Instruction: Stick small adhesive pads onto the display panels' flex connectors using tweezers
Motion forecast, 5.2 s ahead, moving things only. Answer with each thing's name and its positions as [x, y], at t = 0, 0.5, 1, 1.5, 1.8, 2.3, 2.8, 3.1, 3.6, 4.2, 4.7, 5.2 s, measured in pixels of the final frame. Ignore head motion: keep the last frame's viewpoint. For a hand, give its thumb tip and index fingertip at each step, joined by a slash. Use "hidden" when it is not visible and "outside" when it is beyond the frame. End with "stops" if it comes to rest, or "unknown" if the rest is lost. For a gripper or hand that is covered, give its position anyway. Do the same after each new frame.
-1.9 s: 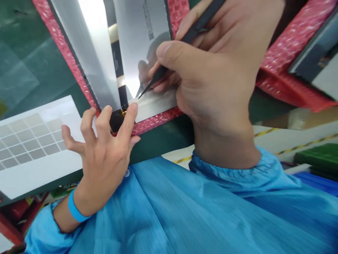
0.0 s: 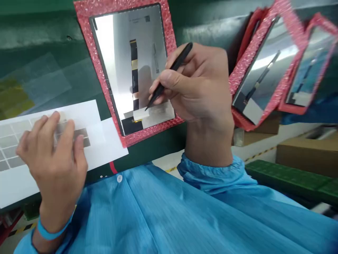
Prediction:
black tweezers: [169, 75] [171, 77] [171, 78] [171, 78] [172, 78] [179, 74] [168, 72] [169, 73] [162, 79] [152, 87] [87, 40] [82, 48]
display panel on pink bubble wrap: [133, 69] [133, 69] [133, 69] [133, 69] [133, 69] [133, 69] [133, 69] [130, 68] [67, 117] outside outside outside
grey adhesive pad: [140, 114] [143, 117] [141, 118] [140, 119] [140, 119] [132, 122] [127, 114] [127, 114] [69, 165] outside outside hidden
left hand: [85, 141]/[83, 120] [129, 135]/[128, 119] [128, 136]/[129, 120] [130, 135]/[136, 122] [128, 135]/[134, 123] [149, 140]/[145, 113] [119, 123]/[105, 100] [120, 73]/[100, 74] [1, 154]/outside outside [61, 103]/[60, 86] [65, 102]/[61, 83]
right hand: [148, 76]/[165, 74] [151, 78]/[168, 82] [148, 83]/[170, 83] [142, 87]/[166, 85] [145, 87]/[167, 85] [160, 78]/[178, 78] [156, 68]/[170, 66] [163, 63]/[170, 63] unknown

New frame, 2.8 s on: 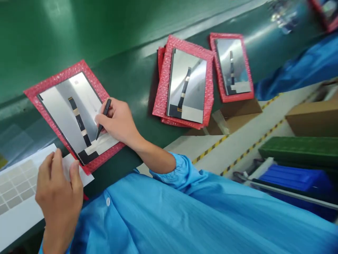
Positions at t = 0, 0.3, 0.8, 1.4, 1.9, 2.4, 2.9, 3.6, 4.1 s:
black tweezers: [104, 119] [103, 121] [96, 128] [85, 138] [39, 122] [38, 126] [39, 124] [40, 124] [71, 92]
display panel on pink bubble wrap: [78, 116] [79, 122] [25, 181] outside outside stops
grey adhesive pad: [91, 150] [91, 150] [43, 207] outside outside hidden hidden hidden hidden
left hand: [79, 162]/[66, 147] [70, 129]/[61, 129] outside outside [37, 157]/[36, 143] [40, 155]/[36, 142] [40, 154]/[37, 141] [41, 154]/[39, 141] [18, 148]/[21, 137]

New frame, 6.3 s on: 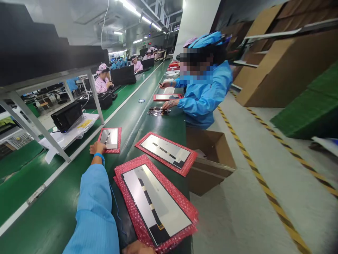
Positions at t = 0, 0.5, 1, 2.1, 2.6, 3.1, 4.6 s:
display panel on pink bubble wrap: [109, 139] [105, 145] hidden outside outside stops

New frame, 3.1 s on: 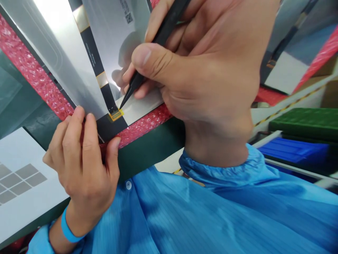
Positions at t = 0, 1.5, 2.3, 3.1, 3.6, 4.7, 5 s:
black tweezers: [154, 48] [140, 77] [6, 172] outside outside [125, 47] [130, 39]
yellow adhesive film piece: [116, 114] [110, 134] [110, 134] [110, 134] [110, 134] hidden hidden
grey adhesive pad: hidden hidden [40, 175] [40, 175] [41, 176] [116, 120] [116, 119]
left hand: [115, 142]/[101, 112] [89, 173]/[72, 153] [50, 179]/[19, 164] [51, 179]/[20, 161] [51, 179]/[22, 161] [108, 141]/[101, 125] [108, 144]/[100, 126]
right hand: [108, 45]/[158, 53] [100, 78]/[144, 77] outside/[24, 158] outside/[19, 158] outside/[17, 160] [79, 71]/[126, 52] [91, 75]/[130, 52]

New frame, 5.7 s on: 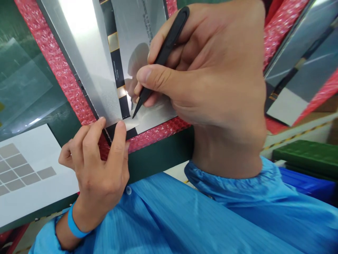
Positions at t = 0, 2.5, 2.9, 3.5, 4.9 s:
black tweezers: [161, 61] hidden [266, 102] [324, 113] outside
display panel on pink bubble wrap: [114, 42] outside hidden hidden outside
display panel on pink bubble wrap: [304, 60] [304, 60] [304, 60] [321, 9] [131, 79]
grey adhesive pad: [130, 123] outside hidden hidden hidden
left hand: [120, 145]/[122, 125] outside unknown

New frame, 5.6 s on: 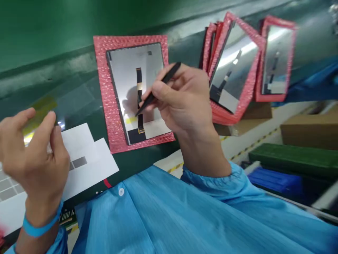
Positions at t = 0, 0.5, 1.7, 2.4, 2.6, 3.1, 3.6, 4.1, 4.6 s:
black tweezers: [158, 89] [179, 104] [194, 102] [115, 145] [97, 151] [95, 150] [156, 121] [169, 107] [171, 104]
yellow adhesive film piece: [132, 120] [154, 125] [156, 125] hidden hidden hidden [138, 143] hidden hidden
grey adhesive pad: [79, 162] [79, 162] [79, 162] [79, 162] [79, 162] [87, 164] [128, 142] [143, 133] [144, 131]
left hand: [65, 135]/[62, 115] [137, 140]/[143, 125] [138, 141]/[147, 130] [88, 168]/[81, 152] [90, 167]/[82, 151] [92, 168]/[83, 150] [88, 170]/[81, 149] [138, 142]/[141, 129] [137, 144]/[142, 129]
right hand: [146, 82]/[156, 87] [167, 99]/[174, 106] [177, 96]/[190, 100] [103, 145]/[116, 140] [81, 158]/[98, 148] [79, 157]/[97, 145] [147, 122]/[153, 116] [154, 103]/[164, 107] [156, 103]/[166, 106]

